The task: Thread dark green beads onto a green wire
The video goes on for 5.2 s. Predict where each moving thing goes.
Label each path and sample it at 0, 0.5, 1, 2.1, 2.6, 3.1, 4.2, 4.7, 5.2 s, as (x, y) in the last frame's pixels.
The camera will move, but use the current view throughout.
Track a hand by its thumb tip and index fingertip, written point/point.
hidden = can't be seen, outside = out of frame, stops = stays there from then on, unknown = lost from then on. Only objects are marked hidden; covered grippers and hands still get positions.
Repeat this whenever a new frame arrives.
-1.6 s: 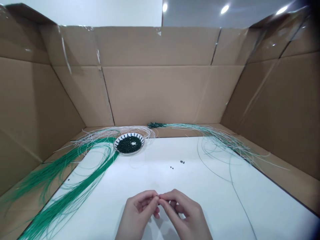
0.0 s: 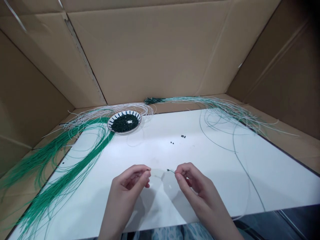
green and white wire pair with beads: (173, 172) (168, 177) (175, 189) (162, 178) (161, 179) (157, 169) (159, 176) (160, 179) (172, 179)
left hand: (149, 171)/(148, 173) (163, 175)/(164, 179) (165, 177)/(165, 183) (161, 177)/(161, 181) (157, 169)/(156, 176) (160, 170)/(160, 182) (156, 174)/(157, 177) (157, 175)/(158, 177) (155, 171)/(156, 174)
right hand: (175, 171)/(175, 181) (171, 177)/(170, 187) (167, 181)/(166, 190) (163, 178)/(163, 186) (163, 183)/(166, 189) (159, 169)/(160, 178) (160, 176)/(160, 186) (160, 179)/(161, 190) (157, 174)/(157, 180)

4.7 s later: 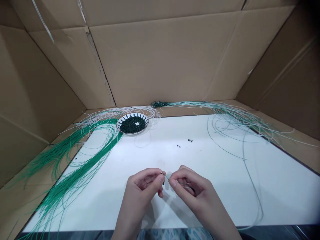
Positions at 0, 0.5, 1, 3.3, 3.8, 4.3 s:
green and white wire pair with beads: (169, 179) (180, 180) (219, 192) hidden hidden hidden
dark green bead: (163, 183) (162, 179) (162, 176) (159, 182) (158, 184) (153, 177)
left hand: (166, 175)/(166, 177) (163, 171)/(164, 174) (163, 171)/(160, 168) (161, 181)/(162, 181) (161, 181)/(159, 181) (158, 176)/(151, 174)
right hand: (168, 179)/(169, 190) (166, 173)/(165, 179) (183, 154)/(186, 161) unknown

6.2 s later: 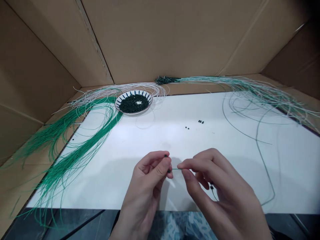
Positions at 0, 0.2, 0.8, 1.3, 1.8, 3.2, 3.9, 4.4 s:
green and white wire pair with beads: (178, 169) (181, 176) (215, 188) (214, 167) (211, 166) (178, 172) (176, 172) (183, 172)
dark green bead: (166, 156) (172, 160) (175, 163) (174, 160) (172, 159) (169, 158) (168, 157) (161, 152)
left hand: (174, 156)/(167, 155) (182, 160)/(173, 158) (185, 167)/(177, 161) (182, 163)/(176, 158) (183, 162)/(176, 158) (179, 158)/(171, 157) (174, 155)/(168, 155) (165, 151)/(162, 152)
right hand: (184, 171)/(177, 172) (185, 173)/(177, 177) (193, 173)/(180, 180) (179, 172)/(179, 180) (180, 173)/(172, 178) (182, 166)/(184, 181) (177, 168)/(174, 178) (170, 165)/(171, 179)

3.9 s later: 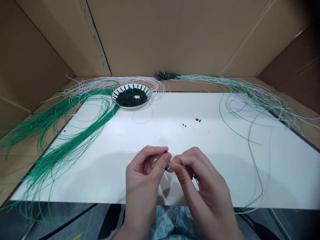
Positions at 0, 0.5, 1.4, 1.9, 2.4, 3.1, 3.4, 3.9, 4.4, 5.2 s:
green and white wire pair with beads: (173, 167) (179, 168) (193, 164) (200, 171) (216, 194) (216, 194) (217, 193) (207, 182) (244, 197) (253, 168)
dark green bead: (166, 152) (158, 147) (174, 157) (177, 162) (186, 179) (186, 179) (186, 178) (183, 173) hidden hidden
dark green bead: (183, 125) (183, 125) (183, 125) (183, 125) (183, 125) (183, 125) (183, 125) (183, 125) (183, 125) (195, 132)
left hand: (172, 150)/(166, 150) (163, 146)/(159, 147) (173, 158)/(178, 164) (181, 164)/(185, 158) (196, 180)/(195, 165) (189, 176)/(197, 170) (190, 176)/(197, 173) (183, 170)/(184, 178) (201, 148)/(203, 152) (200, 131)/(196, 134)
right hand: (174, 163)/(171, 173) (167, 160)/(166, 174) (178, 158)/(176, 164) (186, 160)/(187, 174) (191, 178)/(195, 192) (189, 178)/(194, 192) (191, 174)/(193, 191) (182, 171)/(184, 182) (212, 149)/(203, 152) (232, 145)/(224, 149)

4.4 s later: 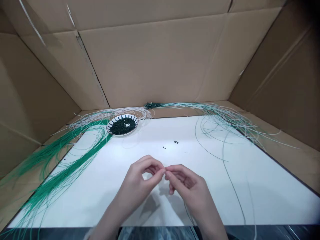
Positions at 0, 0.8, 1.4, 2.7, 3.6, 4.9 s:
green and white wire pair with beads: (186, 207) (203, 184) (166, 175) (163, 181) (163, 182) (164, 184)
dark green bead: (163, 147) (167, 155) (153, 167) (150, 176) stops
left hand: (163, 168)/(165, 172) (169, 154)/(168, 156) (152, 167)/(154, 167) (150, 175)/(148, 168) (150, 175)/(150, 175) (149, 176)/(151, 178)
right hand: (165, 169)/(165, 171) (186, 165)/(184, 169) (156, 164)/(157, 168) (151, 177)/(151, 178) (150, 177)/(150, 180) (151, 178)/(148, 181)

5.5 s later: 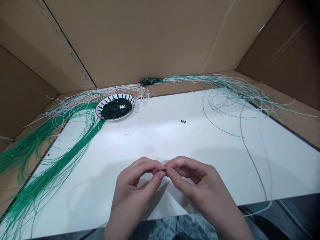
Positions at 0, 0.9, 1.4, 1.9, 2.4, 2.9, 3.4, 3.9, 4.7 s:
green and white wire pair with beads: (184, 178) (189, 191) (171, 177) (175, 190) (175, 190) (173, 187) (185, 197) (188, 201) (190, 204)
dark green bead: (164, 171) (161, 175) (162, 177) (162, 178) (165, 182) (163, 181) (162, 184) (163, 186) (165, 187)
left hand: (161, 170)/(166, 173) (161, 172)/(167, 177) (161, 176)/(167, 181) (161, 176)/(166, 182) (158, 182)/(168, 189) (164, 179)/(166, 184) (167, 181)/(164, 184) (167, 185)/(166, 184) (170, 184)/(168, 187)
right hand: (163, 168)/(163, 175) (168, 182)/(164, 188) (173, 178)/(167, 185) (183, 184)/(172, 191) (179, 181)/(170, 192) (177, 183)/(170, 191) (168, 187)/(164, 194) (172, 189)/(168, 196) (174, 190)/(167, 199)

